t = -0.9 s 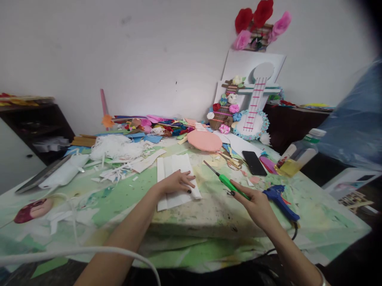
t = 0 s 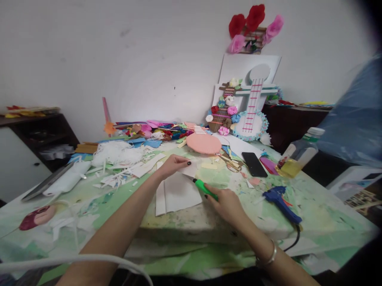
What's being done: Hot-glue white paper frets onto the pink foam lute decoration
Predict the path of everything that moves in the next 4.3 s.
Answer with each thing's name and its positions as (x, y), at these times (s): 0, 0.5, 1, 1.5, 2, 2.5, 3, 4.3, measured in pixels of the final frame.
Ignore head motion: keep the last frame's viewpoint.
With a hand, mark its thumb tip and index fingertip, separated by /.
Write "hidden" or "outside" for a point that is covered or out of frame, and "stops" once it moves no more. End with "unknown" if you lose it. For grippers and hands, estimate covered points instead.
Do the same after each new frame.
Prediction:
green utility knife: (202, 187) (200, 181) (198, 179) (197, 179) (199, 179) (197, 176) stops
left hand: (192, 164)/(194, 164) (186, 167)/(188, 166) (192, 172)/(187, 163) stops
right hand: (210, 195)/(206, 184) (205, 190)/(202, 178) (203, 188)/(201, 178) (201, 186)/(200, 178) (203, 186)/(201, 178) (201, 183)/(200, 176) stops

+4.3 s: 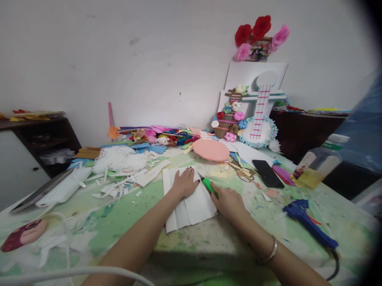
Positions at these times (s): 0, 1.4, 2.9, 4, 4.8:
green utility knife: (208, 185) (207, 180) (210, 180) (241, 169) (245, 166)
folded white paper sheet: (187, 200) (187, 201) (187, 202) (186, 197) (182, 181)
left hand: (198, 180)/(194, 170) (198, 180)/(194, 170) (199, 180)/(195, 169) (178, 182)/(173, 177) (186, 171)/(182, 168)
right hand: (214, 193)/(211, 184) (212, 186)/(209, 178) (214, 186)/(211, 178) (242, 177)/(245, 169) (242, 181)/(249, 168)

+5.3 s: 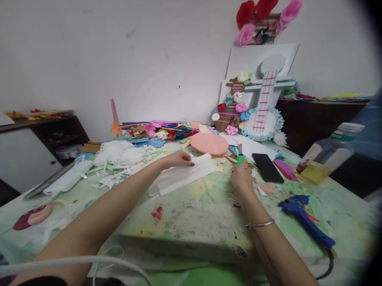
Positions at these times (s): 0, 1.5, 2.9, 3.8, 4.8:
green utility knife: (241, 160) (242, 172) stops
folded white paper sheet: (182, 174) (176, 174) (183, 182) (180, 186) (179, 173)
left hand: (194, 165)/(189, 167) (177, 163)/(176, 161) (176, 168)/(178, 165) (167, 159)/(170, 157) (169, 172)/(168, 173)
right hand: (237, 173)/(246, 161) (214, 174)/(207, 173) (215, 194)/(206, 198) (208, 188)/(202, 193) (191, 185)/(186, 176)

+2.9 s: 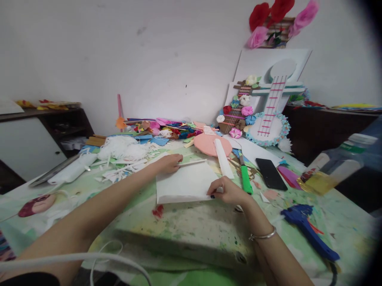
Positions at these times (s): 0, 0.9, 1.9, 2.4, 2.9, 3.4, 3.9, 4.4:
folded white paper sheet: (185, 182) (182, 185) (181, 173) (181, 171) stops
left hand: (178, 167)/(181, 164) (170, 157)/(173, 155) (171, 171)/(170, 171) (171, 167)/(170, 169) (170, 169)/(169, 170) (172, 167)/(171, 168) (185, 179)/(193, 174) (187, 184)/(196, 176)
right hand: (217, 196)/(208, 199) (210, 190)/(203, 195) (192, 185)/(188, 176) (192, 185)/(189, 172) (190, 186)/(187, 183) (196, 183)/(190, 179) (196, 182)/(193, 178) (199, 183)/(195, 181)

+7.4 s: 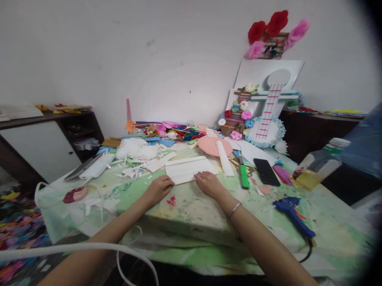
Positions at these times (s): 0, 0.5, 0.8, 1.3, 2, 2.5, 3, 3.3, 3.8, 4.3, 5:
left hand: (170, 185)/(175, 187) (170, 185)/(174, 186) (170, 185)/(174, 186) (177, 190)/(183, 187) (175, 188)/(178, 189) (175, 188)/(178, 189) (175, 192)/(179, 193) (172, 179)/(176, 174) (179, 187)/(177, 175) stops
right hand: (198, 181)/(196, 181) (179, 186)/(179, 187) (189, 185)/(189, 185) (188, 187)/(188, 186) (195, 187)/(195, 186) (217, 181)/(217, 182) (223, 178)/(220, 177) (208, 186)/(203, 178) (209, 185)/(204, 179) (211, 185)/(206, 181) (188, 186)/(204, 177)

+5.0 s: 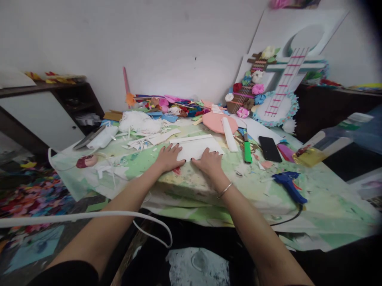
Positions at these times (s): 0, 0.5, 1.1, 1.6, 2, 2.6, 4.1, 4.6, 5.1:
left hand: (184, 160)/(181, 148) (184, 160)/(182, 148) (192, 158)/(182, 147) (192, 158)/(182, 147) (192, 158)/(182, 147) (191, 158)/(182, 148) (179, 161)/(181, 149) (174, 162)/(181, 148) (172, 139)/(173, 137)
right hand: (192, 158)/(208, 151) (202, 155)/(213, 150) (210, 156)/(217, 148) (220, 154)/(226, 145) (228, 153)/(229, 145) (213, 158)/(213, 151) (216, 159)/(210, 153) (217, 159)/(211, 152) (235, 150)/(235, 143)

